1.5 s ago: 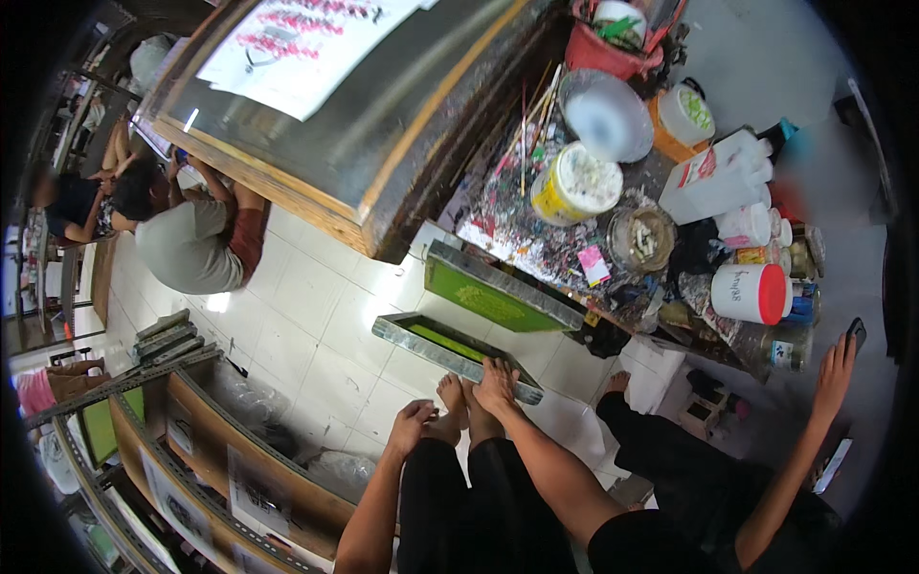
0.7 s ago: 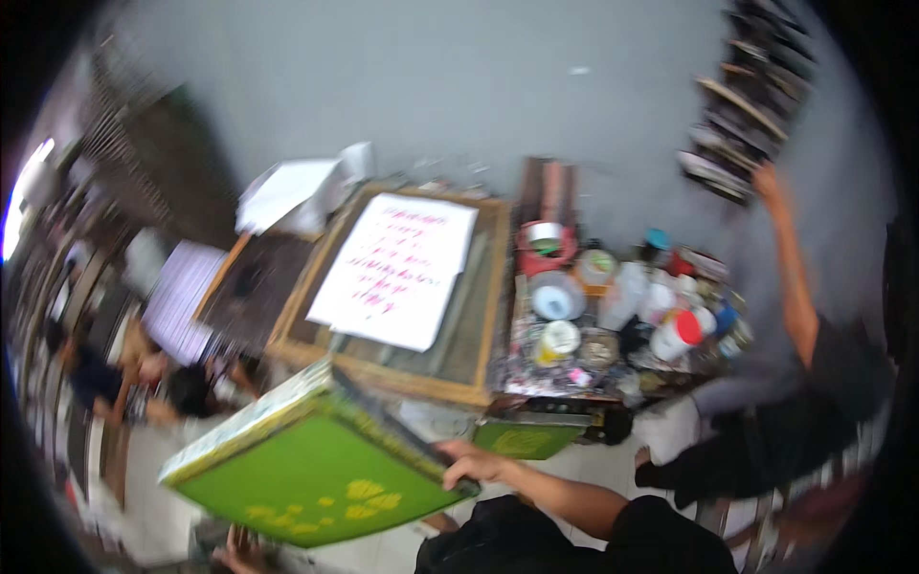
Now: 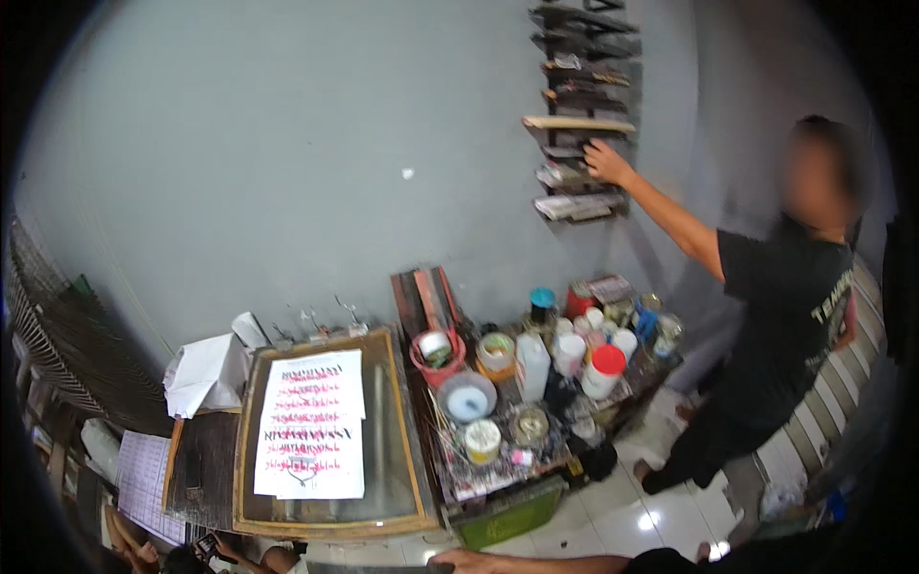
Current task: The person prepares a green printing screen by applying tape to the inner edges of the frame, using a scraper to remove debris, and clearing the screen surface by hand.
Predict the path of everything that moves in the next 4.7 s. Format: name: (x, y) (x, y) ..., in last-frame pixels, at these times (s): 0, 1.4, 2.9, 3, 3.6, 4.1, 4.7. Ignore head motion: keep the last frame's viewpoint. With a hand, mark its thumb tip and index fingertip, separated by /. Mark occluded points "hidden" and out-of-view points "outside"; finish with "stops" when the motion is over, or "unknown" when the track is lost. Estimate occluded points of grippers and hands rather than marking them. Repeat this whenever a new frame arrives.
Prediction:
green printing screen with yellow stencil: (376, 568) outside hidden hidden outside outside outside
white sheets with pink and black print: (312, 425) (316, 453) (336, 469) stops
black phone: hidden hidden (575, 149) (575, 149) (577, 145) (442, 321) (422, 351)
left hand: outside outside (336, 527)/(323, 523) (344, 527)/(330, 524) outside outside outside
right hand: outside/(424, 565) (385, 487)/(392, 474) (583, 239)/(586, 240) (591, 217)/(596, 217) (580, 148)/(592, 139) (460, 314)/(464, 308) (425, 355)/(435, 342)

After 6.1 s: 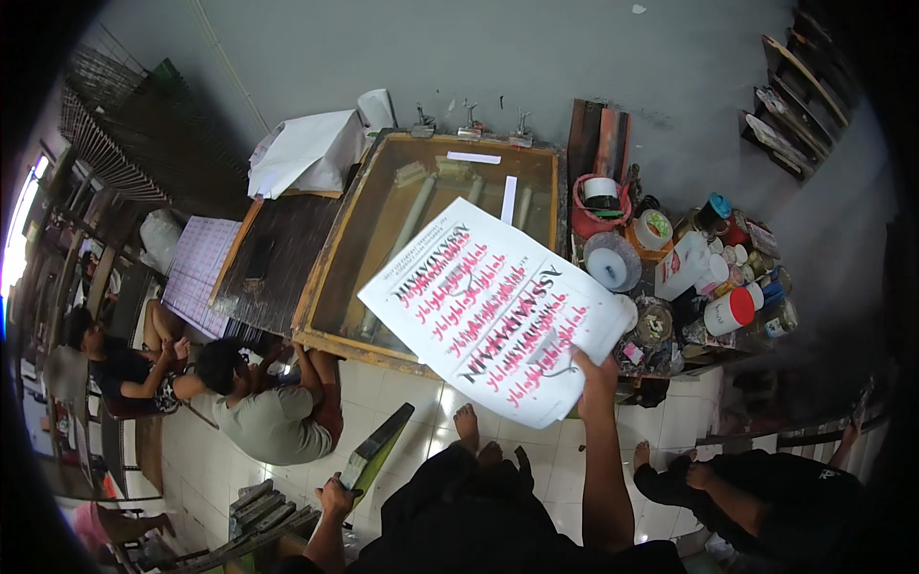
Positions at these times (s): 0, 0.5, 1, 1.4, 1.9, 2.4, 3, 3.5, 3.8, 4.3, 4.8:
green printing screen with yellow stencil: (373, 455) (362, 452) (360, 434) (361, 433) (378, 434) (364, 439) (279, 493) (117, 275) (308, 160) (397, 56) (458, 247)
white sheets with pink and black print: (495, 310) (477, 298) (506, 389) (622, 475) (780, 321) (770, 273) (751, 263) stops
left hand: (362, 491)/(337, 474) (351, 482)/(330, 467) (332, 466)/(312, 449) (335, 467)/(320, 449) (357, 456)/(338, 448) (343, 475)/(327, 474) (225, 526)/(195, 513) unknown
right hand: (574, 351)/(572, 341) (559, 344)/(563, 334) (555, 482)/(566, 463) (588, 554)/(593, 540) (748, 389)/(754, 381) (762, 311)/(758, 312) (716, 333)/(706, 343) (641, 161)/(610, 145) (570, 77)/(538, 94) (331, 26)/outside (378, 316)/(369, 300)

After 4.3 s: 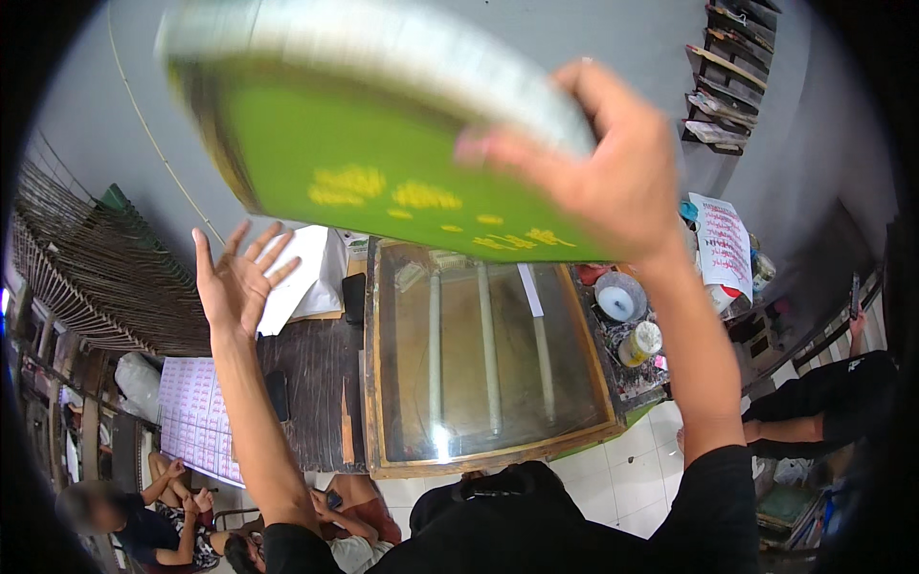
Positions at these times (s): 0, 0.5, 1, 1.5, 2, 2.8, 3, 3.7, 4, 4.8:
green printing screen with yellow stencil: (416, 165) (484, 335) (479, 355) (468, 359) (476, 354) stops
roll of white tape: (589, 238) (589, 238) (589, 238) (581, 241) (591, 218) (464, 423) (467, 430) (441, 435) (417, 440) (493, 434)
left hand: (205, 228)/(255, 222) (342, 338)/(351, 310) (363, 357)/(350, 325) (357, 390)/(330, 370) (370, 399)/(347, 384) (432, 386)/(463, 390) (427, 399)/(456, 400) (413, 419)/(433, 402) (411, 431)/(407, 404) (475, 423)/(481, 428)
right hand: (474, 159)/(535, 125) (470, 430)/(459, 419) (475, 458)/(466, 443) (593, 232)/(592, 226) (596, 208)/(597, 215) (504, 424)/(487, 421) (499, 434)/(485, 424) (460, 439)/(455, 436) (437, 442)/(439, 435) (514, 418)/(502, 418)

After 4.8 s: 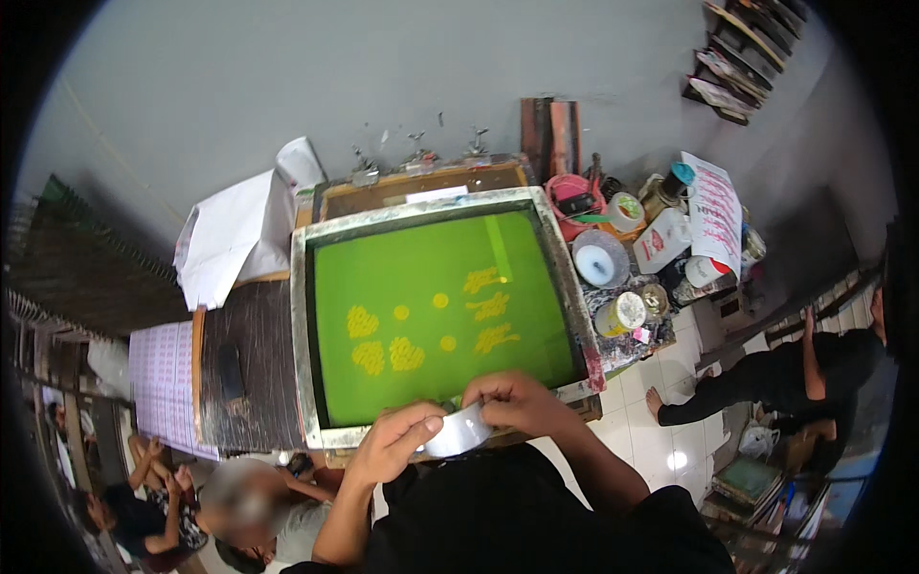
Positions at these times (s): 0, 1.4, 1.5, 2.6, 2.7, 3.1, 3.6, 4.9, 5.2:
roll of white tape: (457, 429) (437, 406) (437, 407) (429, 368) (423, 374) (435, 385) (429, 392) (456, 401) (448, 418)
left hand: (435, 421)/(442, 423) (460, 411)/(437, 371) (451, 405)/(434, 369) (402, 378)/(417, 359) (398, 386)/(418, 376) (412, 381)/(432, 361) (395, 366)/(425, 355) (443, 393)/(444, 391) (443, 403)/(450, 412)
right hand: (480, 414)/(467, 413) (476, 412)/(461, 403) (475, 411)/(461, 403) (460, 417)/(448, 399) (485, 406)/(468, 388) (476, 394)/(464, 382) (473, 399)/(448, 390) (483, 397)/(469, 398) (487, 405)/(471, 402)

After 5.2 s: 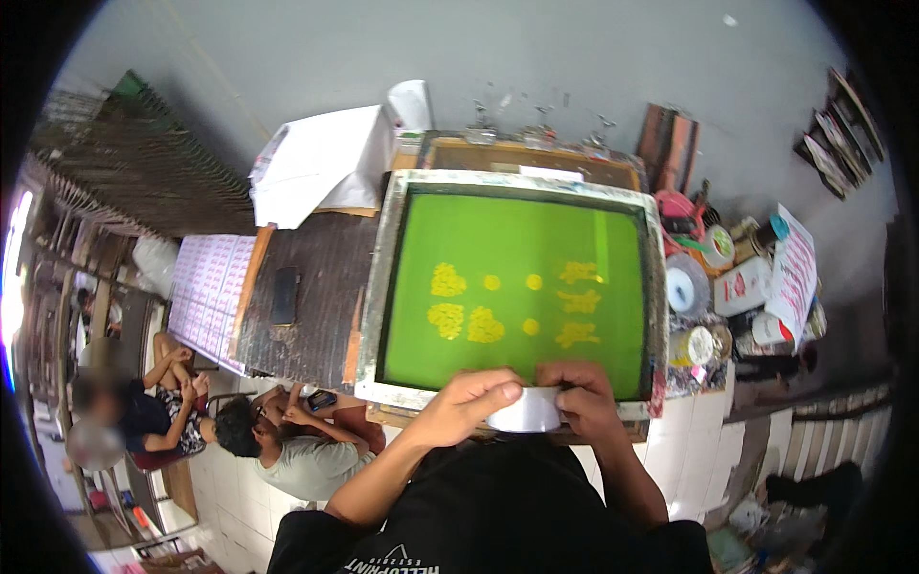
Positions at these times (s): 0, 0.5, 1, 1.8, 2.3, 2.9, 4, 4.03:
roll of white tape: (526, 409) (524, 379) (521, 378) (524, 379) (524, 377) (548, 387) (552, 405) (553, 404)
left hand: (516, 390)/(517, 400) (526, 384)/(518, 338) (493, 364)/(509, 343) (495, 354)/(509, 333) (354, 229)/(345, 212) (532, 372)/(537, 340) (526, 394)/(547, 396) (525, 393)/(546, 395)
right hand: (557, 403)/(541, 395) (552, 384)/(545, 382) (558, 385)/(541, 373) (562, 392)/(546, 379) (566, 392)/(547, 377) (579, 382)/(560, 375) (585, 382)/(574, 386) (584, 380)/(574, 385)

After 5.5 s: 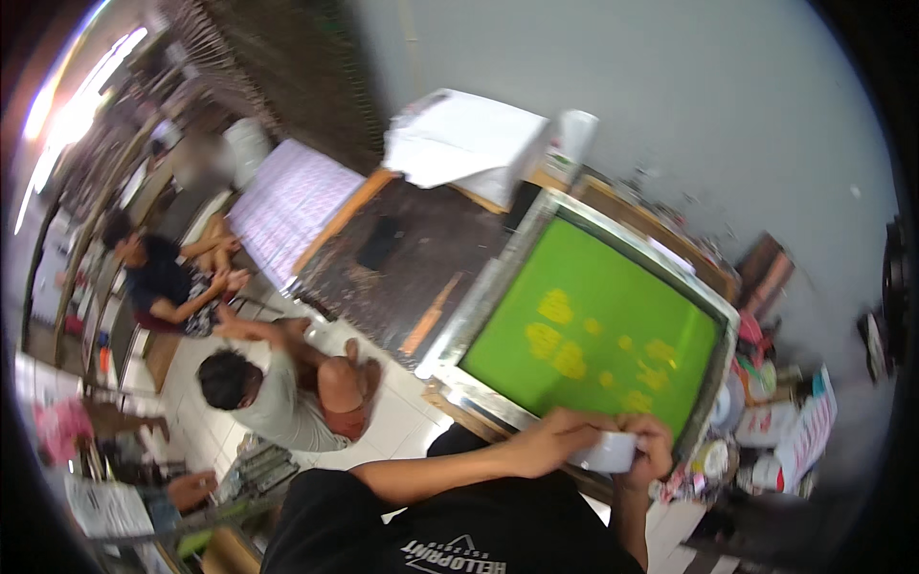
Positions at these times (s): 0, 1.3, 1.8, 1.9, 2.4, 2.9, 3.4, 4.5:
roll of white tape: (606, 451) (597, 440) (589, 441) (593, 436) (567, 411) (553, 411) (544, 402) (576, 406)
left hand: (596, 438)/(611, 435) (581, 419)/(590, 412) (572, 424)/(578, 416) (578, 417)/(581, 410) (545, 402)/(548, 394) (536, 410)/(538, 402) (530, 394)/(532, 390) (569, 432)/(582, 415)
right hand: (643, 439)/(627, 441) (628, 420)/(608, 424) (617, 415)/(602, 417) (624, 415)/(611, 410) (517, 339)/(493, 287) (348, 262)/(335, 200) (317, 221)/(313, 174) (583, 435)/(595, 427)

